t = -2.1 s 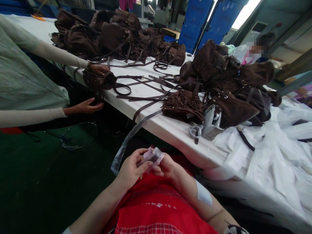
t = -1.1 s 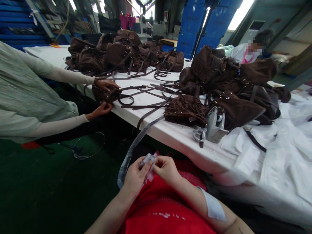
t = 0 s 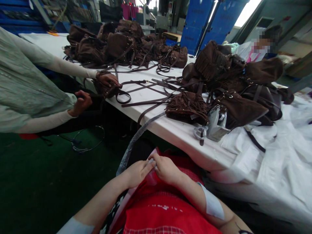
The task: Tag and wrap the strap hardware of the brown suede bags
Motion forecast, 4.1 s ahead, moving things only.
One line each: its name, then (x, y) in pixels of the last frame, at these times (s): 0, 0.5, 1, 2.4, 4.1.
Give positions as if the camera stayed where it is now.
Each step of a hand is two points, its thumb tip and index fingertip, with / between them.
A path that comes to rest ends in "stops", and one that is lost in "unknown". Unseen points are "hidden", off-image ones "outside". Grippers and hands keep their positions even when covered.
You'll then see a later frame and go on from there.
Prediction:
plastic-wrapped brown strap coil: (151, 162) (147, 158) (153, 158) (144, 153) (159, 150)
left hand: (156, 163)/(155, 176) (147, 149)/(147, 169) (155, 153)/(158, 165) (147, 150)/(146, 156) (156, 157)/(156, 156)
right hand: (155, 167)/(149, 161) (151, 163)/(149, 163) (154, 168)/(152, 170) (154, 157)/(151, 155) (153, 151)/(160, 161)

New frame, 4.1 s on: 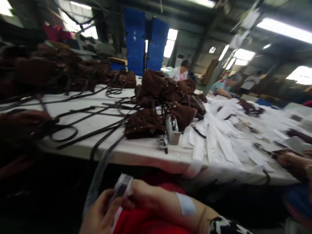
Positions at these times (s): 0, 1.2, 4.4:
plastic-wrapped brown strap coil: (123, 187) (122, 198) (110, 195)
left hand: (120, 198)/(121, 196) (126, 200)/(126, 194) (113, 195)/(120, 186)
right hand: (114, 193)/(126, 201) (113, 211)/(127, 215) (135, 175)/(130, 161)

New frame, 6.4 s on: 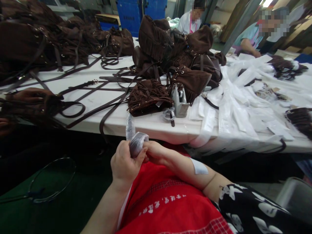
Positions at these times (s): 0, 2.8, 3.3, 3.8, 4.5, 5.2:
plastic-wrapped brown strap coil: (138, 144) hidden hidden (135, 147) (128, 145) (153, 179)
right hand: (135, 148)/(141, 150) (181, 132)/(181, 135) (186, 127)/(185, 129) (179, 128)/(179, 130) (171, 176)/(166, 174) (170, 165)/(176, 172)

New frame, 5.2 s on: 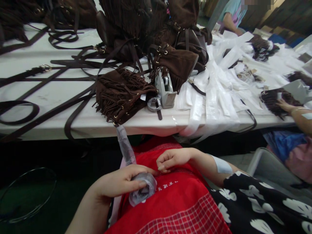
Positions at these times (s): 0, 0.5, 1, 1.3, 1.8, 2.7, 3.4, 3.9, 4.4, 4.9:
plastic-wrapped brown strap coil: (142, 188) (140, 187) (121, 162) (128, 155) (128, 141) hidden hidden (138, 124) (146, 127) (150, 133)
left hand: (149, 183)/(158, 176) (145, 180)/(155, 175) (122, 153)/(128, 155) (133, 158)/(126, 162) (130, 148)/(123, 138) unknown
right hand: (160, 170)/(167, 173) (161, 143)/(164, 146) (150, 148)/(145, 137) (137, 157)/(135, 155) (125, 141)/(129, 145) unknown

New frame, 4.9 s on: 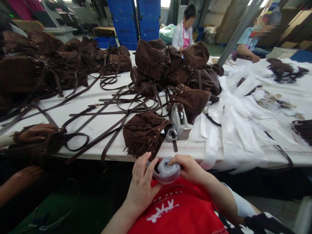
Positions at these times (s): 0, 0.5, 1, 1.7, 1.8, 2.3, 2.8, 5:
plastic-wrapped brown strap coil: (168, 170) (164, 171) (164, 164) (162, 156) (161, 153) (165, 161) (156, 142) (156, 142)
brown fringed suede bag: (144, 133) (144, 133) (144, 133) (144, 133) (144, 133) (137, 136) (125, 138) (125, 138)
left hand: (158, 176)/(156, 159) (155, 172)/(160, 164) (152, 167)/(160, 163) (158, 160)/(164, 154) (157, 157)/(161, 149) (156, 163)/(164, 154) (157, 140)/(155, 144) (157, 140)/(155, 142)
right hand: (175, 168)/(169, 166) (165, 171)/(164, 167) (172, 169)/(162, 154) (165, 159)/(164, 154) (167, 157)/(164, 148) (155, 140)/(153, 134) (169, 147)/(167, 149) unknown

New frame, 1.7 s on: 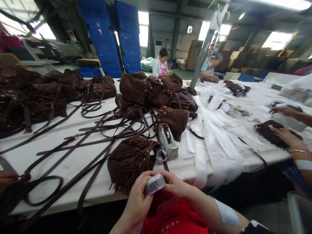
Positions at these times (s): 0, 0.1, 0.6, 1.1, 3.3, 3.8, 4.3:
plastic-wrapped brown strap coil: (155, 185) (153, 181) (158, 191) (146, 168) stops
brown fringed suede bag: (132, 162) (132, 162) (125, 167) (111, 172) stops
left hand: (150, 191)/(156, 181) (148, 187)/(153, 176) (148, 195)/(156, 181) (147, 167)/(146, 171) stops
right hand: (158, 188)/(156, 181) (159, 185)/(155, 174) (145, 167)/(143, 159) (161, 172)/(159, 174) unknown

